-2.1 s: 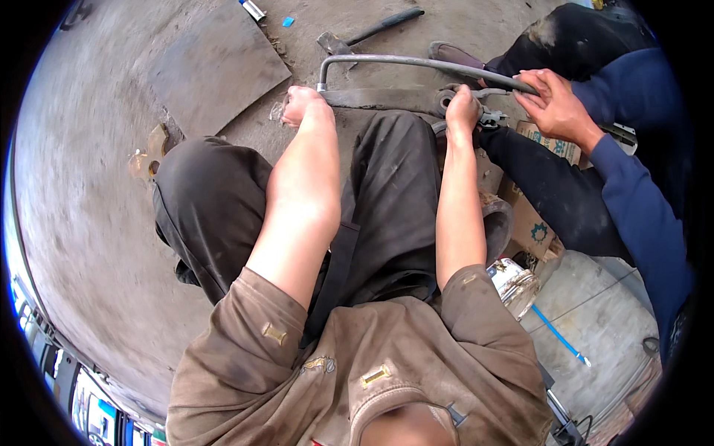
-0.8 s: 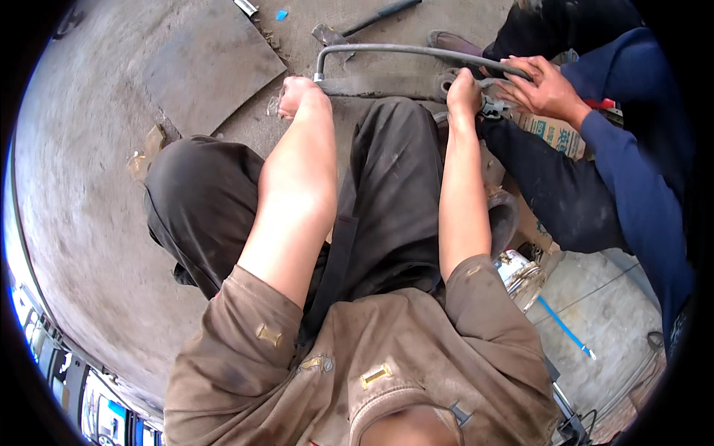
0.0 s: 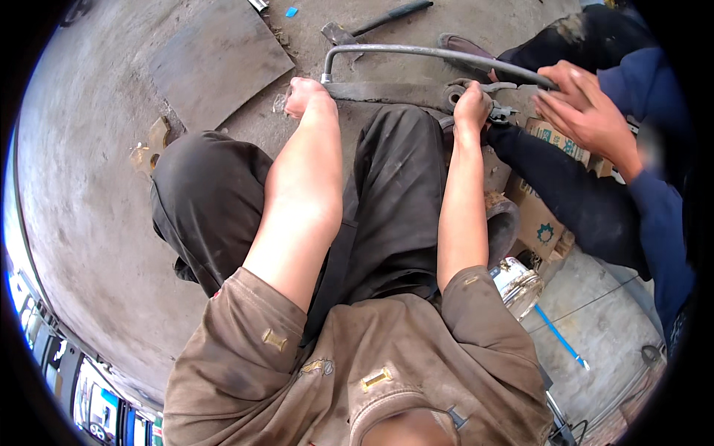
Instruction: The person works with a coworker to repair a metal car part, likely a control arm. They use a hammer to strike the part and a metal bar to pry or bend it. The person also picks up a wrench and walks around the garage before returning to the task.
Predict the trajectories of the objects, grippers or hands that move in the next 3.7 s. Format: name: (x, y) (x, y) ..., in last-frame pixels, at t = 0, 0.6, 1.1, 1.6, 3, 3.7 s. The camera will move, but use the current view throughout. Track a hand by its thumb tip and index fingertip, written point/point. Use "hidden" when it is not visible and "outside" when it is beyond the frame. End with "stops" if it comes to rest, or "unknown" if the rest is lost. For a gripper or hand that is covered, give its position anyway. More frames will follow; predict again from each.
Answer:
metal car control arm: (394, 94) (394, 93) (396, 95) (394, 106) (370, 148) (368, 255)
left hand: (295, 83)/(306, 91) (295, 84)/(304, 96) (296, 82)/(306, 95) (292, 87)/(283, 98) (294, 137)/(294, 148) outside
right hand: (471, 81)/(457, 80) (471, 82)/(455, 81) (472, 82)/(460, 87) (472, 102)/(458, 102) (415, 168)/(406, 169) (403, 365)/(397, 359)

